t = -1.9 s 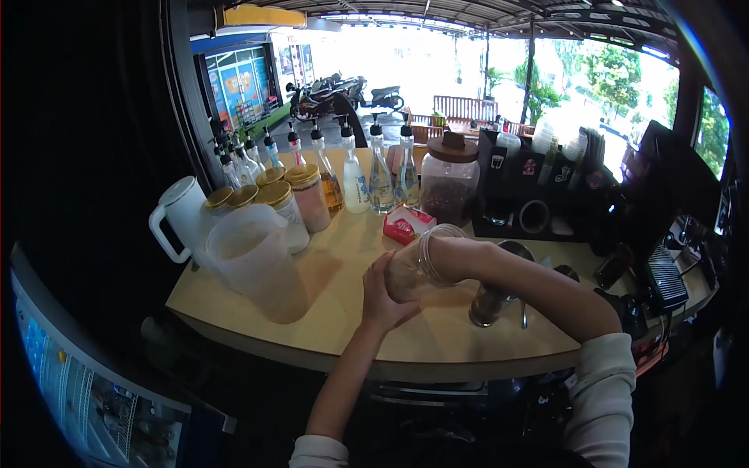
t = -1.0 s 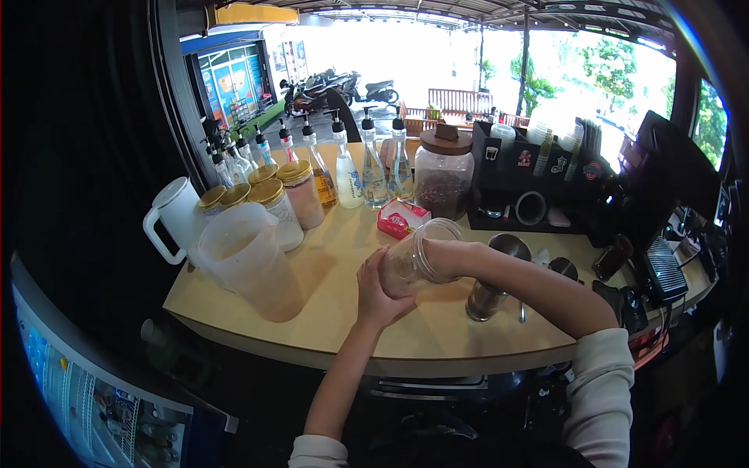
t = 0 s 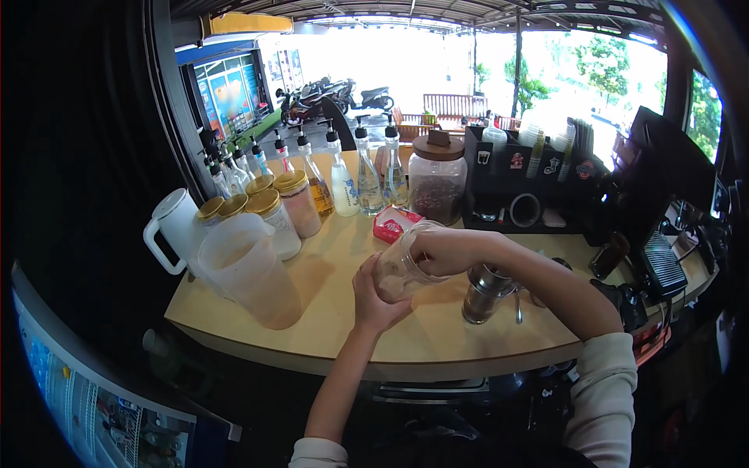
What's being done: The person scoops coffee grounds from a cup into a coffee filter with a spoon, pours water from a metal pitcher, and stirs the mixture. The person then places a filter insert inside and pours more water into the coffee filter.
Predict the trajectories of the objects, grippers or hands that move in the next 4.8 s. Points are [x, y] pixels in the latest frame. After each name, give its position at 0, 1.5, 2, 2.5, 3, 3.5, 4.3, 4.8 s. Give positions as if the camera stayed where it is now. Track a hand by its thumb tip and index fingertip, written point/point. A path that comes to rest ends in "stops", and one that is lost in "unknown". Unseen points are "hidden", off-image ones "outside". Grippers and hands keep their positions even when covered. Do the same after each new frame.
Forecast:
clear plastic jar of coffee grounds: [405, 264] [412, 271] [412, 271] [407, 267] [409, 266] [412, 265] [396, 264] [384, 251]
white plastic spoon: hidden hidden hidden [419, 277] [424, 276] [427, 265] [451, 245] [521, 258]
right hand: [426, 271]/[419, 272] [422, 289]/[408, 285] [420, 286]/[413, 286] [435, 275]/[427, 275] [445, 271]/[432, 270] [458, 257]/[441, 253] [515, 232]/[496, 230] [569, 254]/[556, 246]

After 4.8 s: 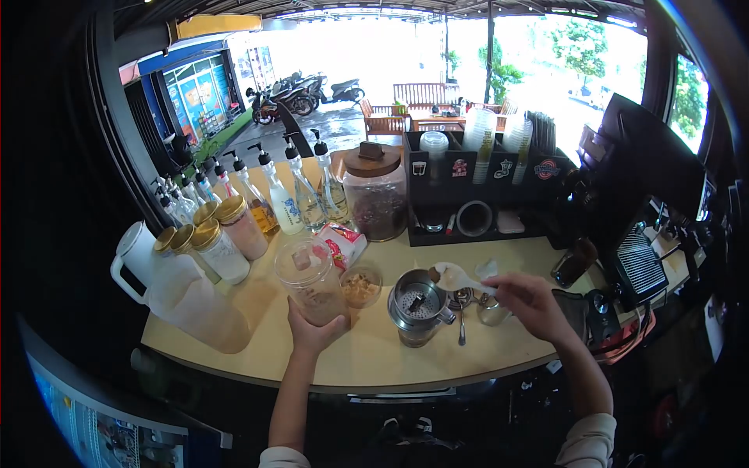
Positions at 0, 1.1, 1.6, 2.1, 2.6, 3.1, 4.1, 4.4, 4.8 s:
white plastic spoon: [460, 280] [449, 273] [459, 280] [450, 294] [343, 261] [319, 287] stops
right hand: [500, 290]/[485, 281] [483, 292]/[469, 278] [492, 305]/[479, 289] [489, 324]/[472, 307] [396, 282]/[374, 268] [397, 276]/[381, 259] [524, 298]/[519, 304] [524, 299]/[520, 307] [526, 284]/[530, 290]

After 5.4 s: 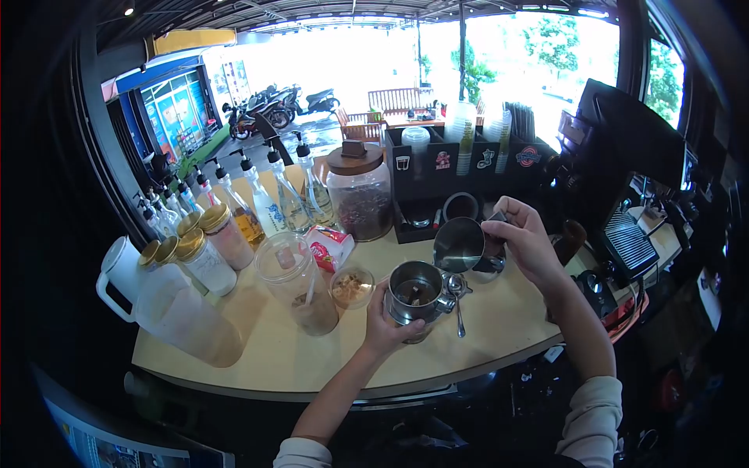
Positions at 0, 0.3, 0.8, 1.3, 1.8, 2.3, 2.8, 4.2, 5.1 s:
small metal pitcher: [467, 247] [458, 243] [454, 244] [453, 246] [455, 245] [449, 239] [455, 239] [512, 275] [512, 275]
metal spoon: [459, 312] [459, 312] [459, 312] [459, 312] [459, 312] [459, 312] [459, 312] [457, 316] [454, 242]
right hand: [484, 223]/[497, 222] [472, 217]/[488, 216] [463, 220]/[478, 215] [460, 223]/[476, 217] [461, 221]/[479, 216] [453, 214]/[470, 209] [465, 215]/[482, 213] [459, 315]/[455, 310] [465, 239]/[460, 234]

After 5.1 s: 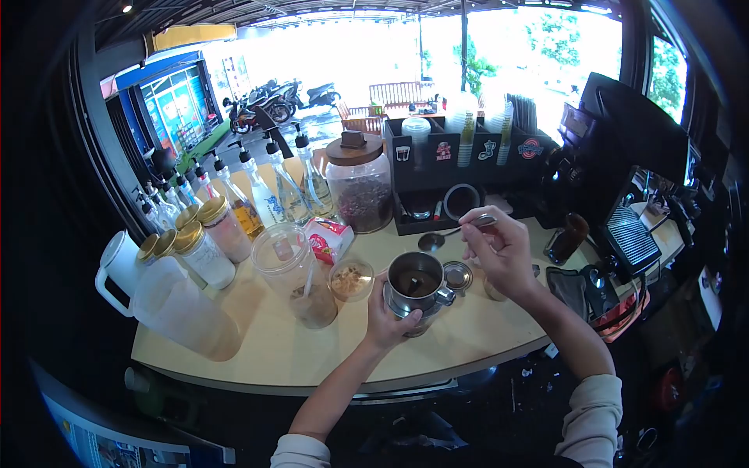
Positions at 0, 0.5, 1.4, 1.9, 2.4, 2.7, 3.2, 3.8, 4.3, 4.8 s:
metal spoon: [454, 232] [440, 266] [429, 274] [439, 268] [436, 272] [424, 277] [428, 279] [450, 260] [461, 247] [453, 251]
left hand: [423, 312]/[401, 270] [421, 313]/[401, 273] [421, 311]/[400, 273] [420, 312]/[403, 272] [419, 311]/[403, 273] [419, 311]/[403, 273] [418, 311]/[401, 273] [433, 312]/[390, 266] [423, 314]/[399, 252] [432, 309]/[381, 250]
right hand: [465, 229]/[461, 224] [442, 273]/[441, 262] [439, 284]/[431, 273] [440, 277]/[436, 268] [434, 280]/[434, 274] [436, 281]/[433, 272] [431, 283]/[427, 276] [439, 274]/[433, 265] [448, 259]/[441, 258] [445, 255]/[437, 259]

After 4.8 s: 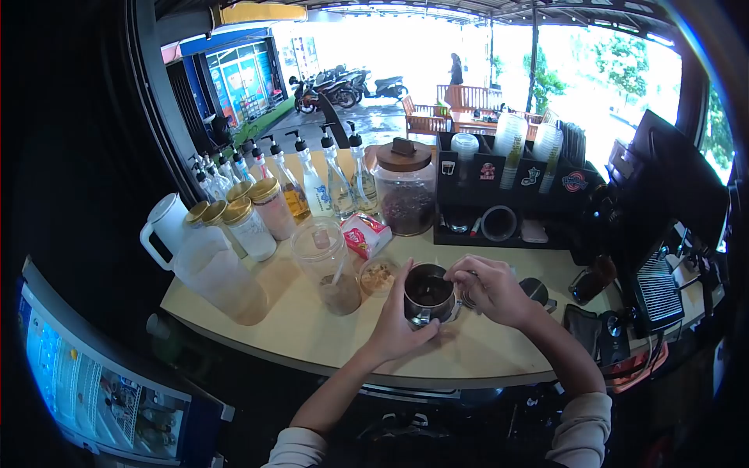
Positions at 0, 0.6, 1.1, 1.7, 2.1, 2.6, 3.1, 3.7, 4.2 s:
metal spoon: [456, 277] [439, 287] [434, 288] [439, 282] [441, 282] [436, 288] [439, 286] [449, 299] [446, 306]
left hand: [439, 321]/[405, 259] [432, 319]/[416, 267] [434, 312]/[414, 261] [434, 316]/[394, 276] [444, 308]/[402, 261] [436, 319]/[412, 254] [432, 324]/[408, 267] stops
right hand: [458, 276]/[450, 278] [450, 285]/[446, 283] [443, 285]/[439, 284] [442, 284]/[435, 283] [445, 281]/[436, 282] [444, 297]/[438, 289] [441, 295]/[440, 294] [459, 305]/[453, 298] [451, 318]/[446, 310]

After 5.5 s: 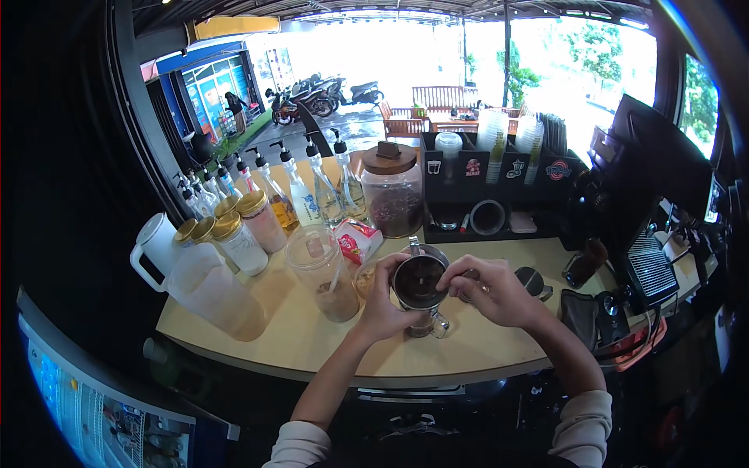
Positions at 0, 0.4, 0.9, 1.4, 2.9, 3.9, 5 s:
metal spoon: [446, 281] [438, 277] [438, 276] [441, 273] [443, 273] [446, 278] [434, 266]
left hand: [431, 311]/[404, 256] [433, 310]/[410, 256] [433, 312]/[410, 255] [425, 313]/[414, 257] [445, 302]/[413, 255] [430, 314]/[418, 256] [429, 310]/[415, 254]
right hand: [457, 279]/[451, 277] [451, 266]/[442, 269] [454, 264]/[444, 269] [450, 258]/[445, 265] [450, 276]/[441, 275] [457, 267]/[449, 275] [433, 255]/[436, 270]

